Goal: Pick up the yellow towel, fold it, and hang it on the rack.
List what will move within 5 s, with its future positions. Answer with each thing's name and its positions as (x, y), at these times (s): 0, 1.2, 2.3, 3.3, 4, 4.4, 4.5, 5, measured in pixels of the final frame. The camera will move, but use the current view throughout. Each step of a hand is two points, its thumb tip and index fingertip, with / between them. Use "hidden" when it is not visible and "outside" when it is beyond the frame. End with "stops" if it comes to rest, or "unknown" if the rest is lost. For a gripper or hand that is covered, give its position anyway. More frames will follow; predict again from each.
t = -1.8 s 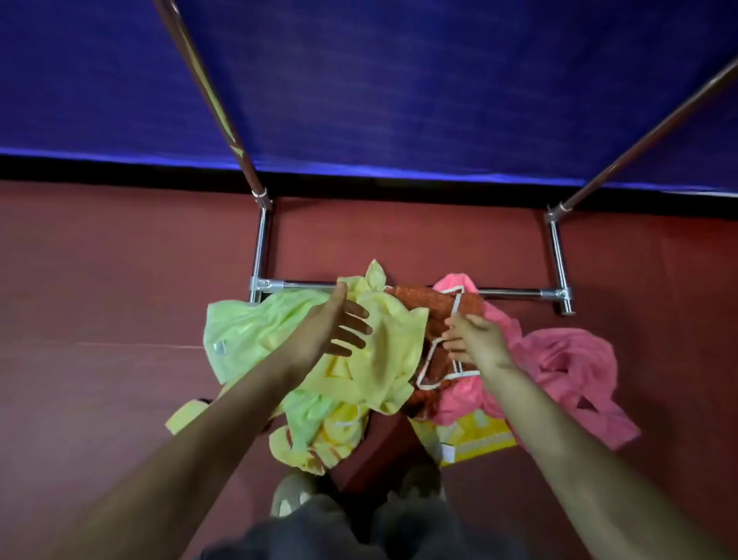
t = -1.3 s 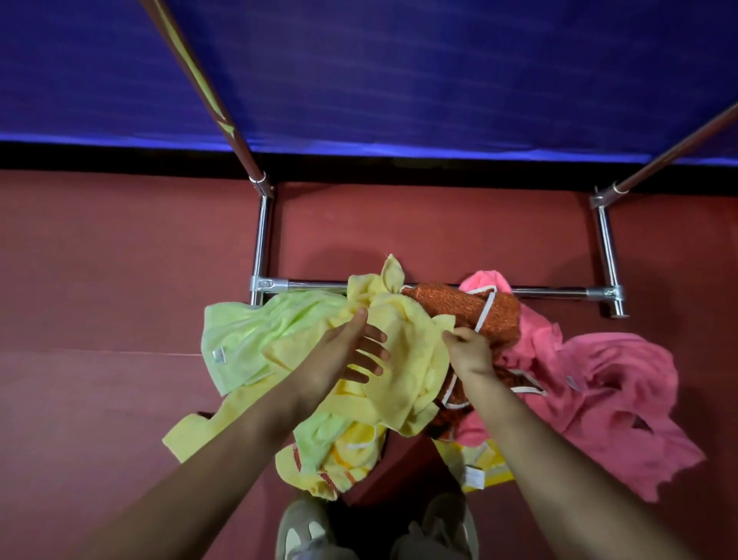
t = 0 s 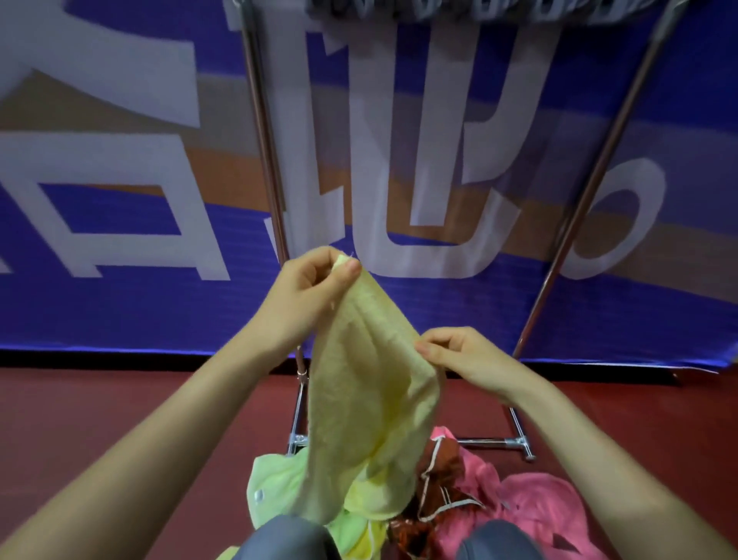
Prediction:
pale yellow towel: (369, 398) (382, 509) (455, 458) (440, 538) outside outside outside (460, 558)
left hand: (361, 259)/(362, 284) (423, 327)/(409, 344) (310, 366)/(295, 403) (399, 368)/(412, 374) (376, 396)/(399, 401) (405, 396)/(435, 415) (409, 394)/(436, 413) (346, 369)/(373, 371)
right hand: (407, 343)/(401, 358) (405, 291)/(394, 307) (626, 224)/(611, 241) (428, 343)/(420, 367) (417, 367)/(386, 401) (413, 428)/(420, 407) (426, 427)/(431, 421) (503, 375)/(515, 401)

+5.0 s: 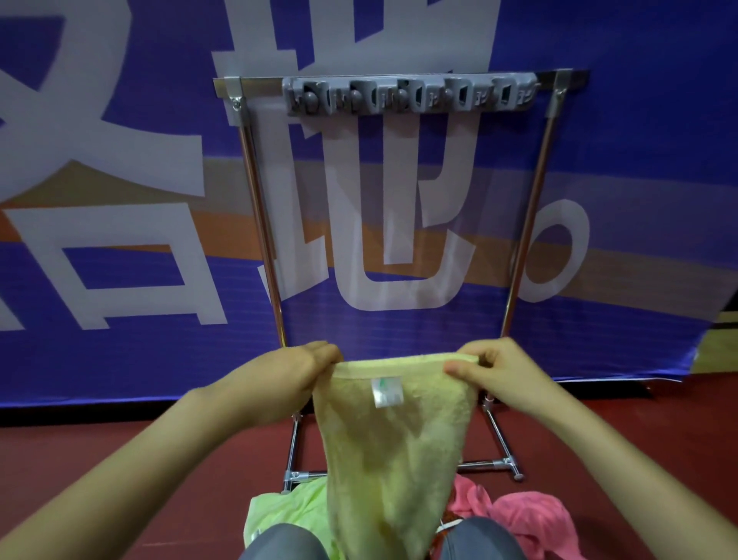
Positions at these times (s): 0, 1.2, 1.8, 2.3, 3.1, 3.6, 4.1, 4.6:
pale yellow towel: (392, 462) (394, 469) (379, 476) (377, 487) (386, 474) (394, 461) (387, 472) (383, 478)
left hand: (323, 367)/(344, 369) (369, 361)/(376, 369) (383, 388)/(388, 379) (377, 399)/(395, 393) (374, 374)/(391, 374) (413, 338)/(414, 344) (411, 350)/(404, 359) (410, 360)/(397, 374)
right hand: (439, 364)/(447, 382) (402, 361)/(412, 370) (386, 398)/(366, 385) (399, 421)/(403, 415) (413, 383)/(420, 378) (403, 364)/(441, 338) (390, 376)/(435, 345) (392, 388)/(429, 363)

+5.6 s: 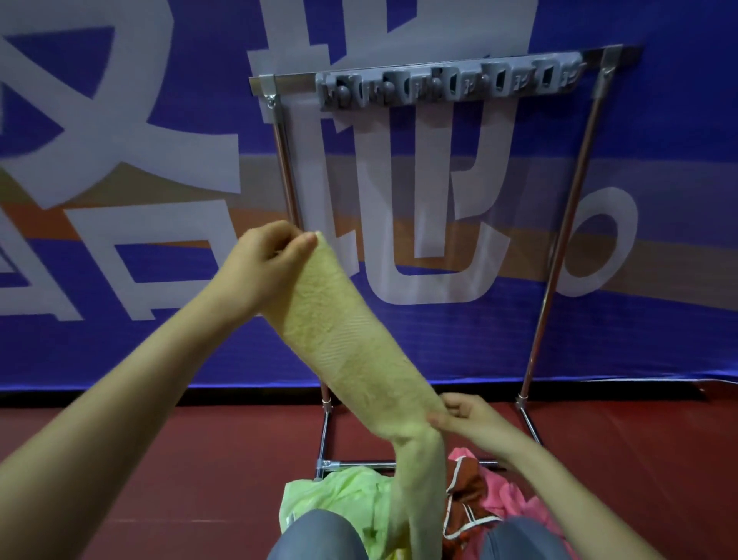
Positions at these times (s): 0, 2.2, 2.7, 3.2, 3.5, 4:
pale yellow towel: (386, 393) (462, 473) (442, 448) (447, 400) (407, 286) (336, 167)
left hand: (314, 226)/(307, 252) (464, 358)/(506, 395) unknown
right hand: (421, 420)/(420, 417) (440, 357)/(429, 381) (476, 391)/(437, 398) (451, 318)/(417, 334) (420, 230)/(391, 262) (329, 87)/(318, 99)

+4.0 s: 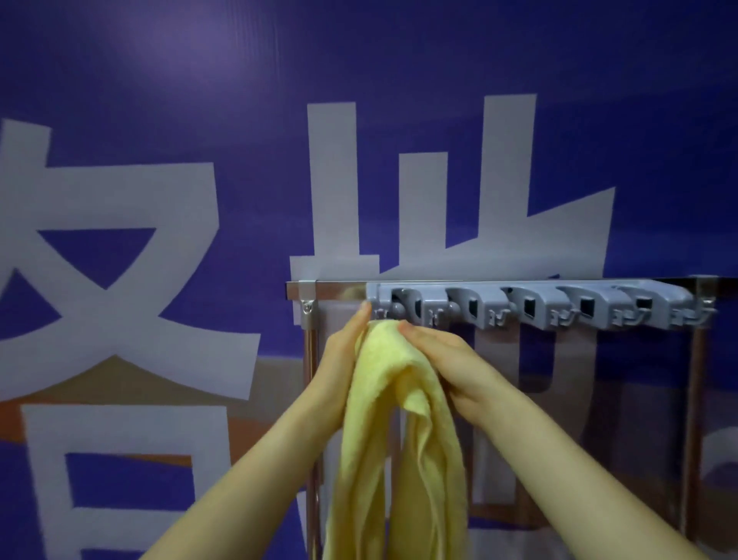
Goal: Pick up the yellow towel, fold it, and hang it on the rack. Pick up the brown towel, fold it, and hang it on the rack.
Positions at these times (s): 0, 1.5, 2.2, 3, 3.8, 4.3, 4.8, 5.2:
pale yellow towel: (398, 439) outside stops
left hand: (377, 305)/(406, 333) outside outside outside outside outside unknown
right hand: (394, 327)/(376, 336) outside outside outside outside outside unknown

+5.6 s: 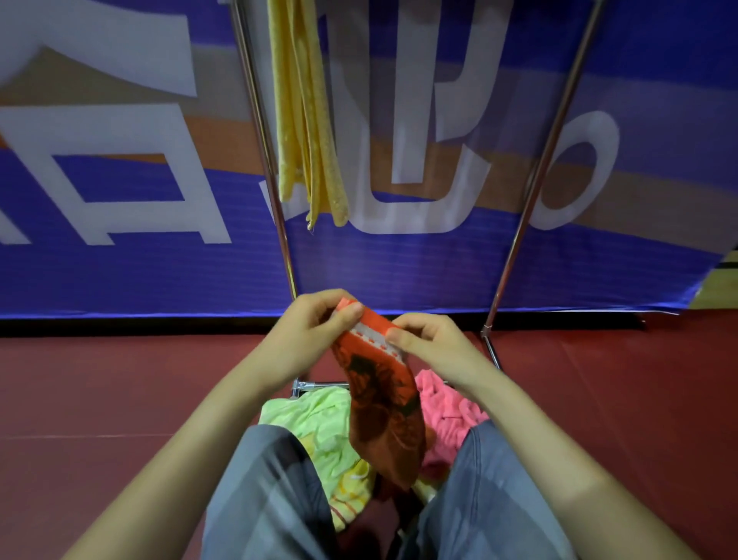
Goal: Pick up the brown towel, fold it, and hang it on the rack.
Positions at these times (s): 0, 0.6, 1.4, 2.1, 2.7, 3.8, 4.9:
brown towel with orange patterned border: (384, 404) (361, 386) (380, 406) (375, 412) (385, 413) (372, 429) (411, 337)
left hand: (363, 300)/(364, 323) (286, 242)/(295, 265) (383, 336)/(393, 332) (366, 330)/(368, 343) (336, 337)/(346, 357) (363, 352)/(379, 358) (333, 231)/(336, 224)
right hand: (381, 332)/(382, 340) (456, 333)/(459, 344) (384, 326)/(370, 327) (420, 355)/(418, 353) (456, 332)/(465, 337) (401, 379)/(399, 374) (461, 228)/(474, 222)

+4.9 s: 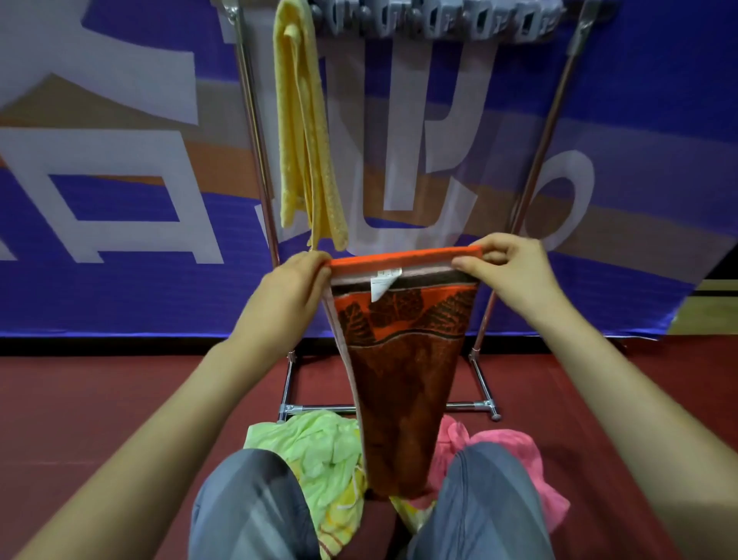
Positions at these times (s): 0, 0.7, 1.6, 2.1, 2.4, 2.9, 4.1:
brown towel with orange patterned border: (401, 364) (391, 414) (380, 433) (370, 435) (368, 423) (339, 380) (364, 363)
left hand: (328, 261)/(332, 254) (354, 295)/(362, 295) (371, 335)/(385, 326) (394, 329)/(366, 328) (394, 297)/(373, 304) (316, 240)/(294, 250) (369, 257)/(364, 285)
right hand: (448, 260)/(461, 255) (424, 307)/(441, 312) (400, 345)/(410, 315) (372, 347)/(382, 347) (381, 365)/(377, 347) (364, 406)/(356, 395) (408, 375)/(377, 388)

